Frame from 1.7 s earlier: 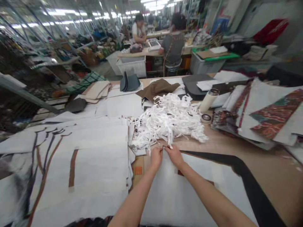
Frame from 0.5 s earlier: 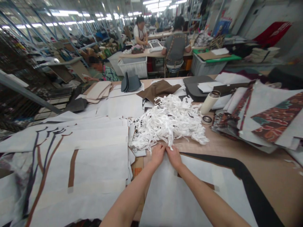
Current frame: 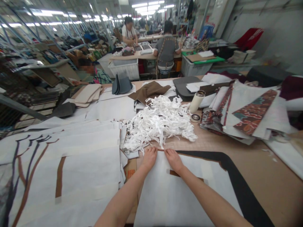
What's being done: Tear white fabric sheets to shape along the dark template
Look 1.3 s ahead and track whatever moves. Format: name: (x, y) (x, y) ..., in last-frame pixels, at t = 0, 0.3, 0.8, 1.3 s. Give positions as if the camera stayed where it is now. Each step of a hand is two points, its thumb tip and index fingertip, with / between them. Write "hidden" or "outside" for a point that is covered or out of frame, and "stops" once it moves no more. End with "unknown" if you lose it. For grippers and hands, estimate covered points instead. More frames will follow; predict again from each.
right hand: (167, 155)/(164, 152) (182, 158)/(176, 154) (162, 151)/(161, 151) (164, 152)/(161, 150)

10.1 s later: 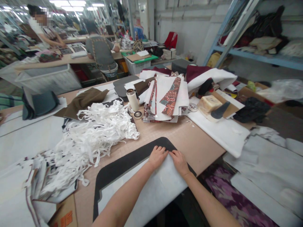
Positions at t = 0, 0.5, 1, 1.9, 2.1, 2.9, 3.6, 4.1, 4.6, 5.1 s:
left hand: (166, 155)/(169, 152) (158, 152)/(159, 151) (157, 154)/(158, 153) (152, 160)/(154, 156) (150, 162)/(152, 157) (122, 183)/(127, 176) (112, 188)/(115, 185) (107, 193)/(112, 189) (101, 194)/(103, 191) (101, 205)/(105, 199)
right hand: (173, 156)/(169, 153) (170, 151)/(166, 150) (163, 149)/(161, 150) (162, 154)/(158, 153) (162, 157)/(156, 154) (149, 167)/(143, 164) (120, 183)/(116, 183) (113, 189)/(111, 189) (111, 188)/(109, 187) (107, 188)/(107, 188)

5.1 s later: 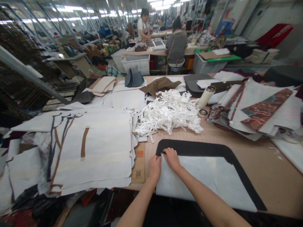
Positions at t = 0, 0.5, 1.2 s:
left hand: (160, 160)/(161, 159) (159, 162)/(161, 156) (158, 157)/(161, 152)

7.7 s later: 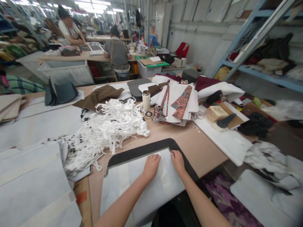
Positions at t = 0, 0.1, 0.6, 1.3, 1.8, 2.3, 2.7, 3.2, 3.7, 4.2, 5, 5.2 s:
white fabric sheet with brown strip and tape: (142, 188) (142, 186) (143, 185) (145, 185) (145, 184) (145, 184) (146, 186) (146, 187) (149, 185) (149, 190) (150, 189) (151, 188)
left hand: (157, 161)/(160, 158) (165, 157)/(167, 154) (168, 153)/(170, 149) (169, 154)/(171, 152) (169, 155)/(172, 153) (161, 150)/(162, 148) (159, 151)/(160, 151) (158, 156)/(158, 154) (140, 163)/(142, 159) (119, 170)/(123, 166) (108, 174)/(108, 169) (109, 176)/(108, 172)
right hand: (173, 154)/(171, 152) (172, 154)/(170, 151) (172, 155)/(169, 151) (176, 157)/(172, 154) (176, 158)/(172, 153) (171, 149)/(167, 148) (167, 149)/(163, 149) (165, 154)/(161, 152) (156, 157)/(152, 154) (147, 161)/(143, 159) (116, 170)/(116, 170) (114, 167)/(115, 168)

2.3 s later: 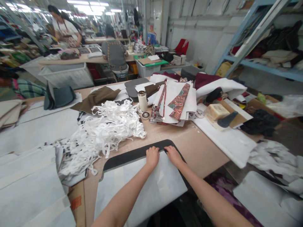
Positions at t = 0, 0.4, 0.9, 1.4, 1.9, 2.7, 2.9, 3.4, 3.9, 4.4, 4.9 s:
white fabric sheet with brown strip and tape: (141, 188) (142, 190) (142, 192) (145, 190) (145, 194) (145, 194) (147, 192) (145, 194) stops
left hand: (158, 152)/(159, 150) (156, 153)/(158, 153) (154, 158)/(155, 157) (136, 167)/(139, 162) (115, 174)/(119, 169) (103, 178)/(104, 173) (104, 180)/(104, 176) (102, 183)/(107, 178) (102, 186)/(106, 178) (97, 188)/(101, 185) (103, 182)/(107, 175)
right hand: (169, 151)/(164, 150) (164, 151)/(161, 151) (162, 156)/(158, 155) (153, 159)/(148, 156) (143, 165)/(139, 162) (112, 174)/(111, 173) (110, 171)/(111, 171) (108, 176)/(106, 175) (108, 178)/(102, 177) (110, 172)/(108, 171) (117, 176)/(115, 174)

